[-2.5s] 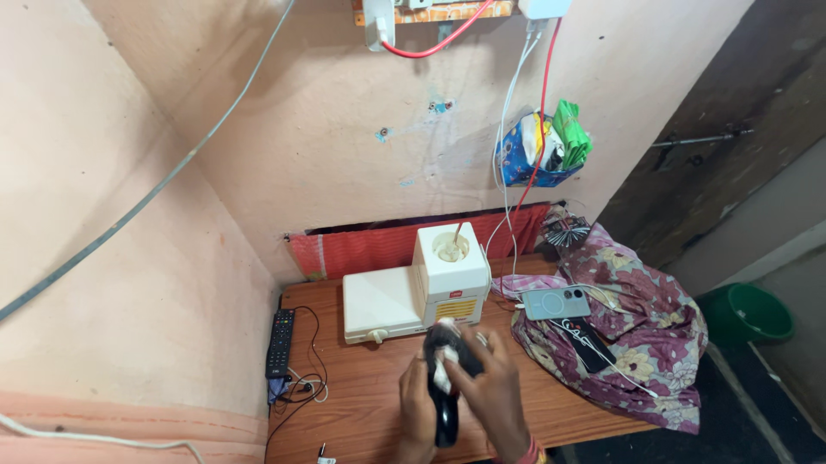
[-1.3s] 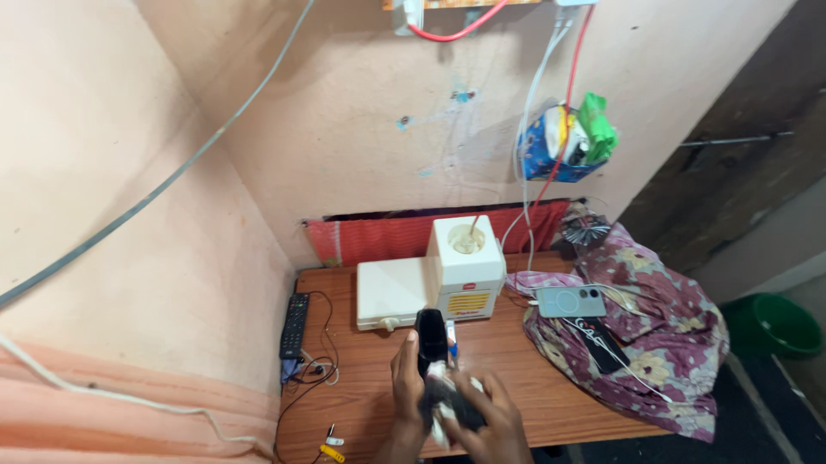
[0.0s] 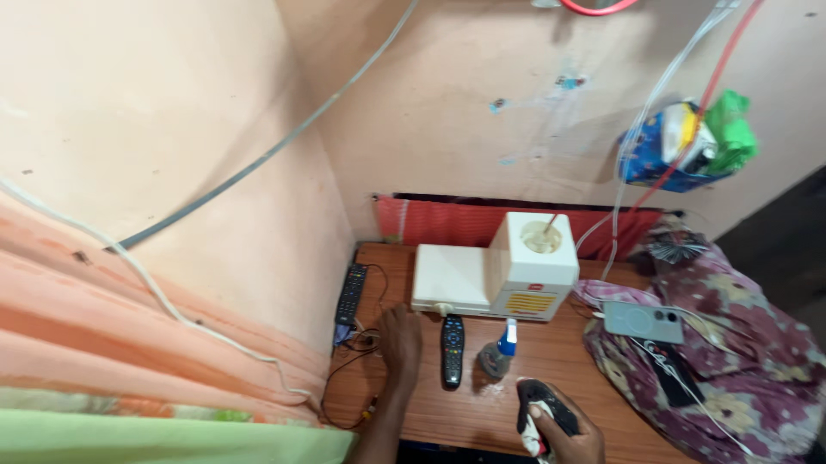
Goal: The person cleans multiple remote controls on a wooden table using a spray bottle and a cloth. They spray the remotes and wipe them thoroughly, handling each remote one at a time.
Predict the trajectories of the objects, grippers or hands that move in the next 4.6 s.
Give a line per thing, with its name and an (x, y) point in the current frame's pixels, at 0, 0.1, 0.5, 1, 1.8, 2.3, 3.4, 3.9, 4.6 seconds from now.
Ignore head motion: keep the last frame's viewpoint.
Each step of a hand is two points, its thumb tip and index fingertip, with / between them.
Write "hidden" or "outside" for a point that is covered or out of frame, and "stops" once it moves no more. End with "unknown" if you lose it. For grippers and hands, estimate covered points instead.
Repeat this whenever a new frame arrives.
rectangular black remote control: (351, 294) (351, 294) (353, 279) (362, 265) (516, 337) (550, 361) (556, 361) (547, 381) (557, 360)
black and white cloth: (543, 414) (539, 413) (519, 413) (515, 409) (565, 390) (592, 389) (560, 370) (565, 345) (556, 401)
left hand: (418, 313)/(401, 306) (379, 301)/(368, 292) (363, 295)/(350, 282) (366, 278)/(359, 264) (518, 349)/(531, 323) (551, 389)/(546, 336) (531, 352)/(555, 340) (528, 352)/(551, 349) (533, 354)/(550, 332)
right hand: (531, 414)/(528, 387) (527, 413)/(526, 388) (509, 415)/(510, 391) (505, 410)/(505, 388) (557, 394)/(566, 365) (578, 391)/(594, 358) (553, 378)/(577, 346) (557, 354)/(583, 320) (546, 413)/(571, 376)

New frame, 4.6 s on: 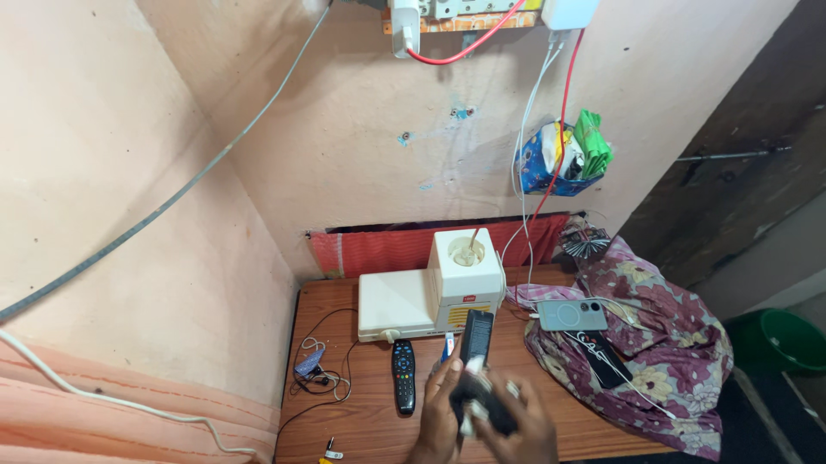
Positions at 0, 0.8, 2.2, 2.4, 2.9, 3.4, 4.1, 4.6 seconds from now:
rectangular black remote control: (474, 361) (480, 382) (489, 357) (500, 362) (501, 387) (502, 393) (492, 390) (483, 392)
black and white cloth: (480, 400) (496, 352) (492, 411) (510, 388) (551, 388) (523, 352) (506, 387) (500, 364)
left hand: (453, 359)/(469, 336) (466, 370)/(479, 346) (469, 350)/(496, 354) (482, 358)/(505, 363) (492, 361)/(506, 351) (488, 367)/(508, 349) (473, 368)/(490, 348) (470, 364)/(483, 339)
right hand: (473, 413)/(489, 373) (491, 358)/(510, 329) (487, 425)/(503, 386) (505, 396)/(523, 367) (543, 380)/(548, 355) (516, 359)/(533, 329) (498, 398)/(513, 363) (491, 373)/(508, 346)

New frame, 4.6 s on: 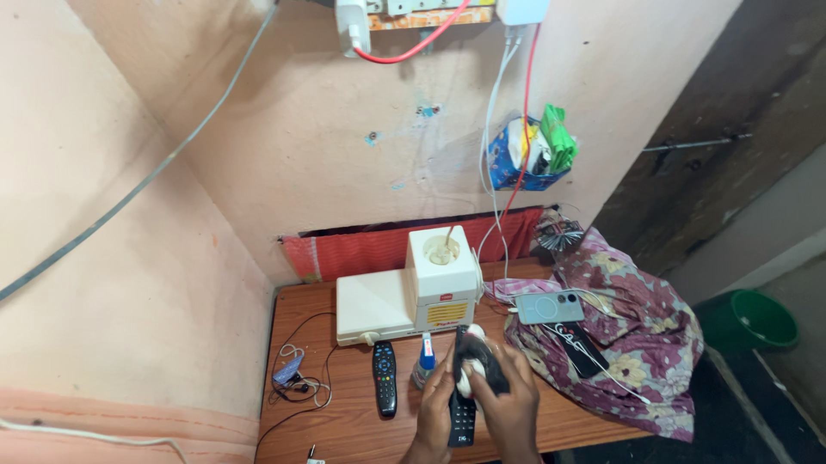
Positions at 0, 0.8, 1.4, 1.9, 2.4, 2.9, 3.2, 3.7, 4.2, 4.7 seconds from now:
rectangular black remote control: (462, 391) (458, 388) (445, 364) (437, 365) (429, 371) (382, 370) (414, 352) (447, 376) (479, 391) (483, 396)
black and white cloth: (478, 362) (463, 384) (456, 404) (450, 424) (450, 422) (496, 413) (497, 416) (519, 395) stops
clear spray bottle with blue nozzle: (425, 365) (425, 365) (425, 365) (425, 365) (425, 365) (425, 365) (429, 367) (465, 410) (491, 432) (488, 436)
left hand: (448, 363)/(461, 337) (441, 369)/(453, 347) (425, 352)/(443, 334) (415, 343)/(442, 335) (406, 350)/(430, 337) (418, 373)/(397, 354) (446, 362)/(415, 332) (474, 410)/(467, 360) (509, 439)/(498, 390) (509, 439)/(491, 382)
right hand: (468, 371)/(485, 343) (457, 392)/(471, 356) (453, 413)/(462, 378) (445, 435)/(454, 395) (449, 434)/(453, 396) (510, 398)/(489, 400) (512, 401)/(490, 403) (536, 388)/(513, 382) (536, 382)/(515, 381) (532, 379)/(513, 382)

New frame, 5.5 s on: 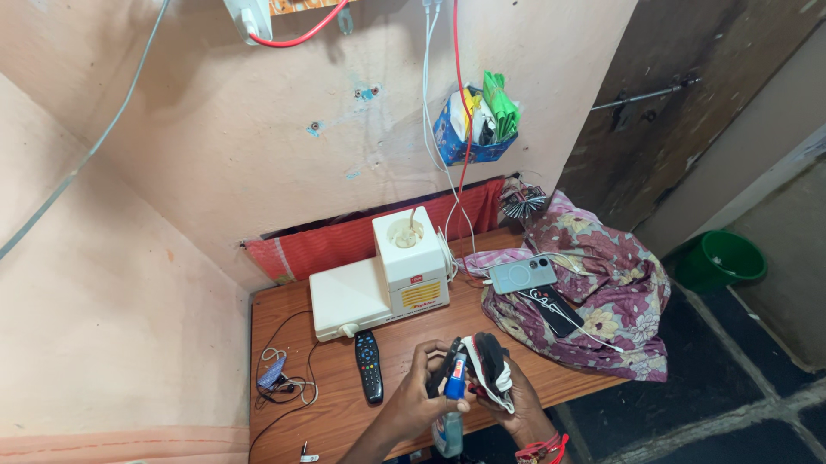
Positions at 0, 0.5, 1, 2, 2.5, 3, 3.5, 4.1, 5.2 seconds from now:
rectangular black remote control: (443, 369) (413, 334) (374, 370) (420, 400) (420, 397) (423, 390) (418, 384) (413, 379) (407, 396)
black and white cloth: (488, 370) (494, 363) (487, 366) (421, 349) (420, 362) (424, 334) (424, 334) (421, 345) (421, 352)
clear spray bottle with blue nozzle: (450, 409) (425, 354) (408, 362) stops
left hand: (469, 407)/(446, 349) (445, 359)/(412, 310) (363, 345)/(378, 330) (392, 365)/(422, 364) (393, 353)/(419, 344) (397, 355)/(424, 349) (392, 346)/(421, 342) (381, 345)/(409, 327) (376, 358)/(410, 350)
right hand: (504, 354)/(482, 361) (511, 351)/(489, 351) (500, 356)/(487, 351) (417, 354)/(428, 322) (419, 370)/(428, 332) (423, 340)/(435, 308) (420, 339)/(431, 306) (418, 352)/(428, 319) (416, 356)/(426, 322)

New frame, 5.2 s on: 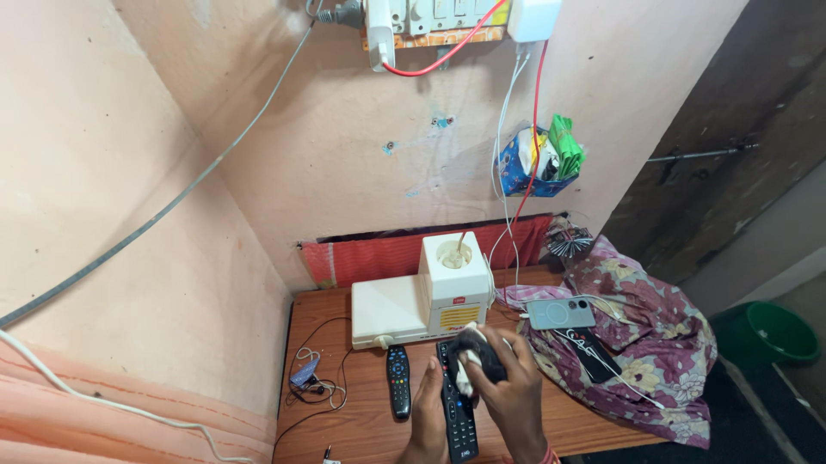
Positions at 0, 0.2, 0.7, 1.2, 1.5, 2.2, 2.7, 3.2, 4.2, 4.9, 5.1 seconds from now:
rectangular black remote control: (456, 401) (444, 388) (455, 396) (461, 405) (441, 378) (442, 379) (431, 371) (419, 364) (451, 389) (432, 379) (425, 369)
black and white cloth: (474, 361) (463, 398) (463, 367) (466, 370) (468, 440) (473, 419) (463, 428) (452, 418) (445, 334) (431, 335) (441, 383)
left hand: (430, 359)/(462, 358) (416, 359)/(448, 352) (423, 355)/(455, 351) (427, 359)/(458, 359) (406, 347)/(444, 342) (409, 350)/(443, 345) (395, 345)/(429, 339) (380, 336)/(416, 333) (427, 351)/(454, 345) (408, 343)/(433, 335) (396, 338)/(426, 338)
right hand: (468, 364)/(483, 332) (462, 407)/(475, 370) (461, 376)/(478, 344) (459, 377)/(472, 344) (464, 453)/(469, 416) (467, 428)/(476, 388) (460, 440)/(467, 401) (450, 432)/(453, 389) (438, 341)/(446, 307) (427, 341)/(436, 308) (436, 396)/(444, 357)

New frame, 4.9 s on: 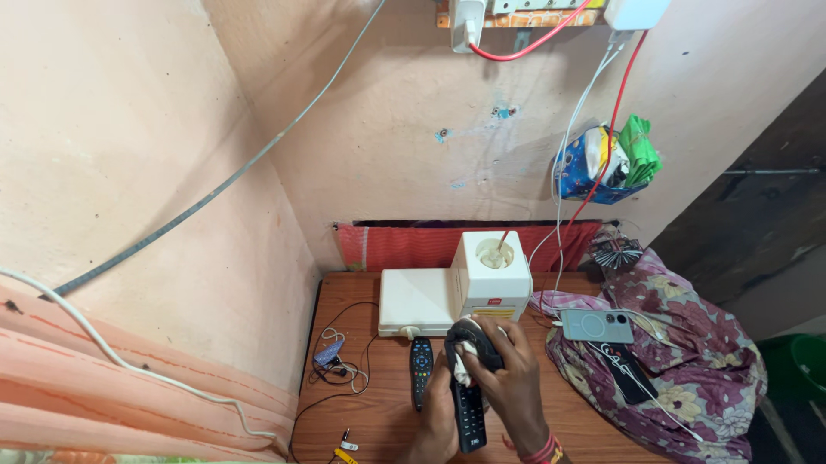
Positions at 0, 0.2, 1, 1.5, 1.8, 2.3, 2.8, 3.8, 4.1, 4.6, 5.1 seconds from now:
rectangular black remote control: (466, 393) (459, 382) (468, 405) (473, 408) (470, 405) (476, 404) (503, 372) (504, 348) stops
black and white cloth: (470, 348) (474, 398) (476, 362) (486, 354) (482, 365) (514, 343) (530, 333) (520, 331) (519, 355) (515, 384) (514, 404)
left hand: (444, 352)/(469, 347) (431, 345)/(462, 348) (442, 355)/(470, 358) (450, 361)/(476, 362) (447, 350)/(471, 355) (451, 352)/(492, 367) (481, 317)/(513, 315) (479, 298)/(512, 306) (483, 303)/(514, 310) (483, 295)/(516, 303) (475, 294)/(512, 301)
right hand: (464, 353)/(478, 320) (468, 411)/(481, 372) (472, 372)/(485, 337) (481, 359)/(497, 328) (479, 379)/(497, 342) (504, 347)/(523, 316) (522, 340)/(544, 307) (514, 340)/(538, 306) (514, 360)/(536, 327) (505, 390)/(526, 355) (504, 418)/(525, 380)

